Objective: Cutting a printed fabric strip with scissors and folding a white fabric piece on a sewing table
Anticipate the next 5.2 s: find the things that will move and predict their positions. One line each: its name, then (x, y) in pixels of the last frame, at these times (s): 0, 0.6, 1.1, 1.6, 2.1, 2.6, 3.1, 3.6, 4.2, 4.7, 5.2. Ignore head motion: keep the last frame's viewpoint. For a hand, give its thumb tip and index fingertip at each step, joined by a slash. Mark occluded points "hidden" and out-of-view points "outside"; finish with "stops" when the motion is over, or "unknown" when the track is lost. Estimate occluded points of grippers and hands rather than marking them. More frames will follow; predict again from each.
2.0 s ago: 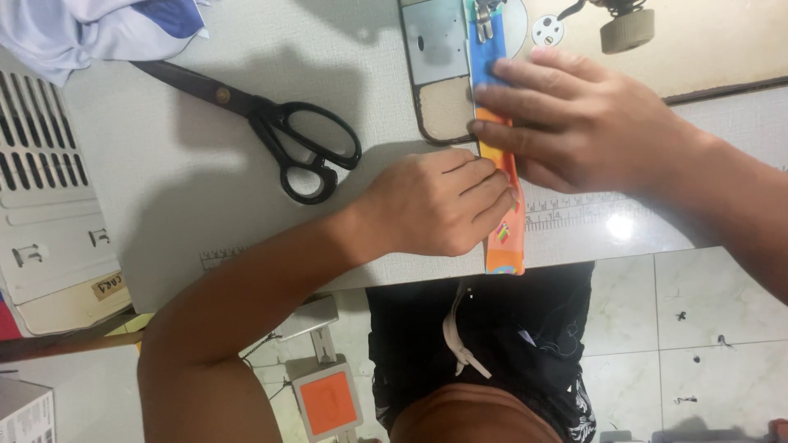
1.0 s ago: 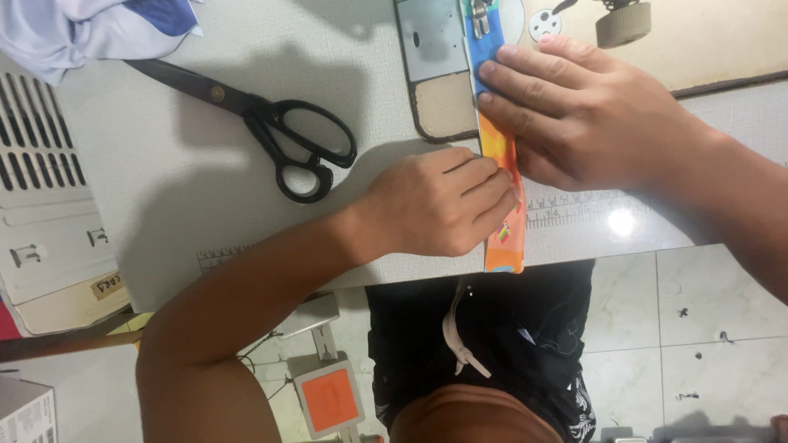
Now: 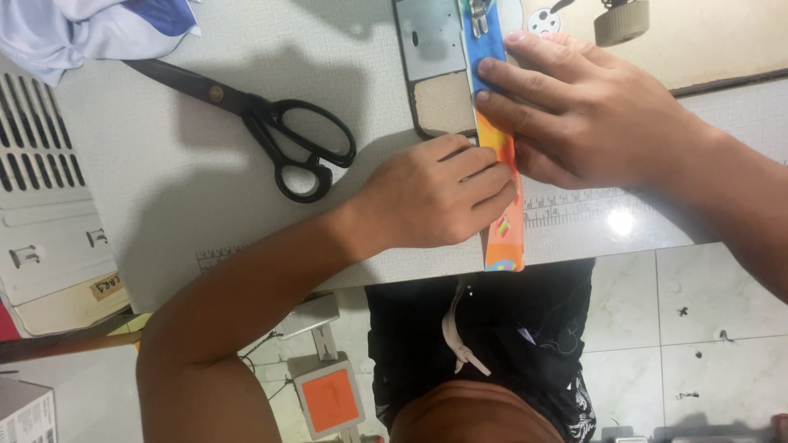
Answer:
colorful printed fabric strip: (495, 135) (496, 131) (499, 129) (505, 133) (507, 145) (503, 155) (496, 158) (480, 162) (510, 199) (511, 157) (505, 156)
left hand: (504, 175)/(493, 188) (505, 166)/(495, 176) (502, 151)/(499, 159) (498, 145)/(498, 152) (494, 164)/(505, 156) (566, 282)/(520, 229) (484, 261)/(494, 249) (460, 252)/(456, 231) (524, 299)/(528, 291) (530, 310)/(465, 229) (530, 226)/(517, 199)
right hand: (506, 142)/(485, 105) (502, 142)/(486, 97) (504, 137)/(483, 96) (504, 139)/(485, 96) (510, 141)/(485, 96) (509, 139)/(491, 96) (501, 141)/(491, 96) (505, 136)/(489, 96) (503, 177)/(490, 169) (505, 184)/(503, 186) (519, 191)/(519, 182)

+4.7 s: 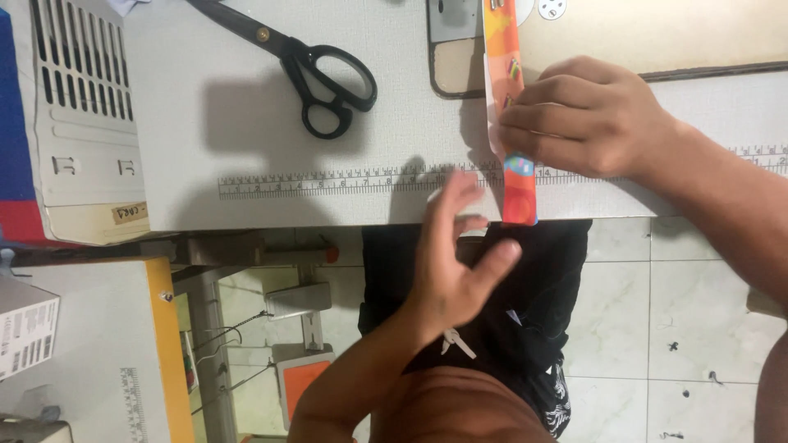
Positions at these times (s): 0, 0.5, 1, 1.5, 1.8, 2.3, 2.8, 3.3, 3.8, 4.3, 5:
colorful printed fabric strip: (507, 105) (502, 110) (501, 109) (502, 106) (503, 108) (504, 116) (506, 156) (511, 170) (502, 166) (501, 114) (498, 105)
left hand: (510, 247)/(461, 175) (519, 180)/(511, 162) (517, 181)/(524, 182) (533, 208)/(515, 214) (526, 198)/(523, 196) (526, 201)/(511, 224) (530, 239)/(529, 241) (534, 289)/(533, 297) (512, 319)/(476, 339) (465, 91)/(492, 65) (483, 125)/(521, 54)
right hand: (500, 131)/(498, 131) (511, 136)/(512, 129) (513, 138)/(497, 127) (504, 131)/(498, 131) (510, 120)/(499, 128) (509, 123)/(503, 131) (499, 135)/(501, 139) (498, 133)/(503, 135) (502, 122)/(495, 116) (504, 135)/(501, 123) (501, 120)/(496, 114)

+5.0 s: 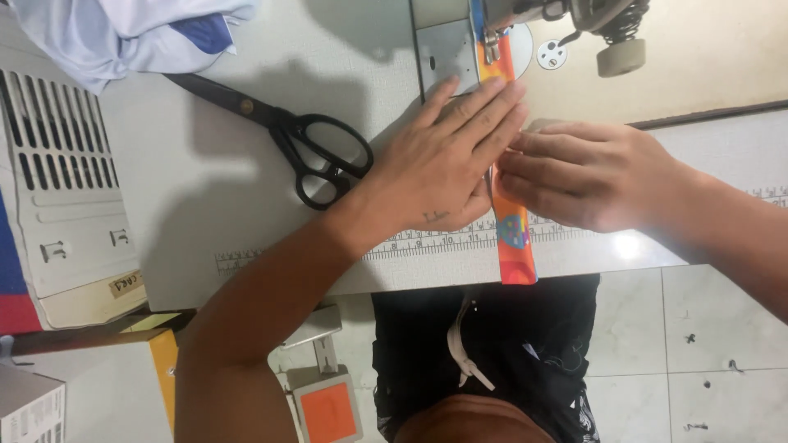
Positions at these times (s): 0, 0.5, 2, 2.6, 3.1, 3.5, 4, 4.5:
left hand: (487, 182)/(522, 108) (486, 179)/(525, 109) (491, 173)/(525, 111) (489, 178)/(525, 106) (495, 174)/(480, 155) (510, 167)/(475, 190) (514, 184)/(491, 207) (520, 221)/(485, 237)
right hand: (508, 186)/(503, 182) (510, 188)/(502, 185) (511, 184)/(503, 181) (504, 178)/(498, 170) (505, 178)/(503, 159) (514, 172)/(516, 150) (512, 184)/(513, 168) (516, 218)/(522, 205)

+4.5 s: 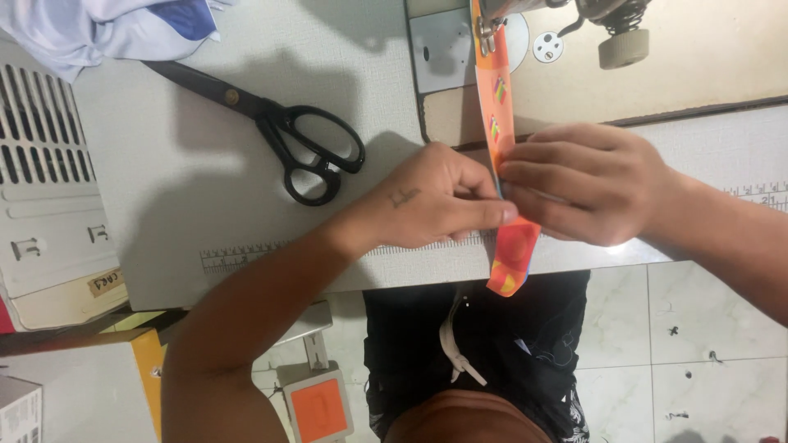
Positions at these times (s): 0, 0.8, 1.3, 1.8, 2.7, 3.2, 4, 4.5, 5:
left hand: (514, 214)/(479, 230) (502, 147)/(511, 88) (499, 151)/(508, 90) (501, 151)/(509, 90) (502, 147)/(508, 94) (507, 156)/(506, 119) (517, 263)/(489, 264) (552, 285)/(493, 229) (546, 207)/(542, 215)
right hand: (511, 211)/(517, 197) (503, 190)/(499, 189) (502, 186)/(501, 186) (501, 188)/(501, 185) (501, 183)/(503, 174) (506, 183)/(506, 163) (511, 181)/(509, 159) (528, 214)/(517, 198) (544, 217)/(533, 190)

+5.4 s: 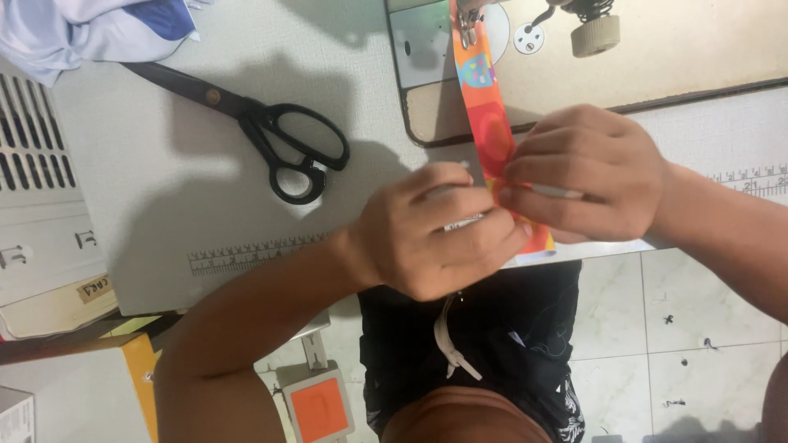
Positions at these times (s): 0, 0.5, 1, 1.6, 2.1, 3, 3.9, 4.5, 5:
colorful printed fabric strip: (491, 133) (487, 138) (488, 141) (481, 147) (485, 147) (489, 147) (487, 140) (485, 123) (486, 111)
left hand: (512, 231)/(525, 227) (509, 221)/(519, 229) (512, 255)/(505, 253) (492, 179)/(505, 89) (478, 182)/(497, 97) (490, 180)/(501, 97) (486, 170)/(496, 91) (488, 154)/(491, 83) (477, 153)/(490, 86)
right hand: (526, 204)/(504, 195) (518, 198)/(511, 202) (525, 224)/(510, 218) (482, 228)/(476, 225) (480, 228)/(478, 222) (474, 242)/(486, 220) (483, 210)/(485, 202) (480, 190)/(481, 186) (476, 186)/(481, 178)

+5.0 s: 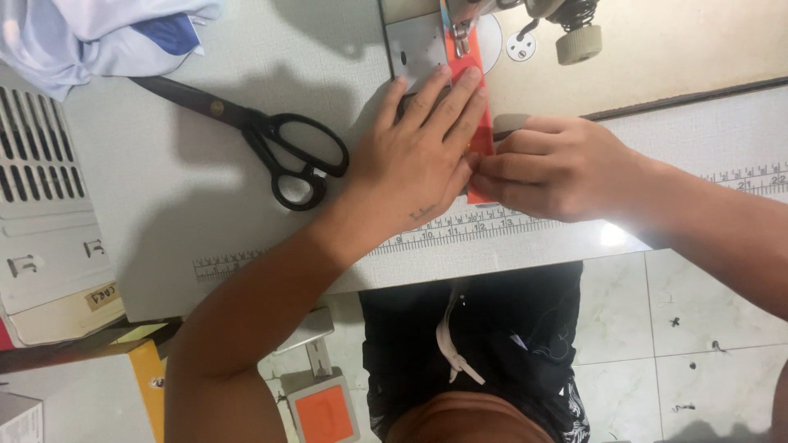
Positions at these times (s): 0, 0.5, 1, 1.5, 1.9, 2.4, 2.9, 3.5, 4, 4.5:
colorful printed fabric strip: (480, 118) (476, 104) (471, 90) (467, 74) (466, 71) (464, 60) (461, 52) (459, 42) (457, 32) (459, 20)
left hand: (473, 159)/(483, 94) (473, 161)/(482, 102) (470, 157)/(480, 101) (471, 161)/(475, 100) (470, 160)/(467, 102) (467, 155)/(463, 96) (472, 145)/(463, 80) (470, 141)/(459, 67) (464, 126)/(450, 48) (468, 121)/(447, 38)
right hand: (471, 191)/(476, 183) (470, 188)/(469, 177) (471, 171)/(468, 164) (475, 159)/(463, 149) (472, 149)/(466, 141) (469, 140)/(461, 114) (474, 134)/(464, 92) (471, 139)/(467, 68) (471, 137)/(469, 43) (472, 137)/(483, 14)

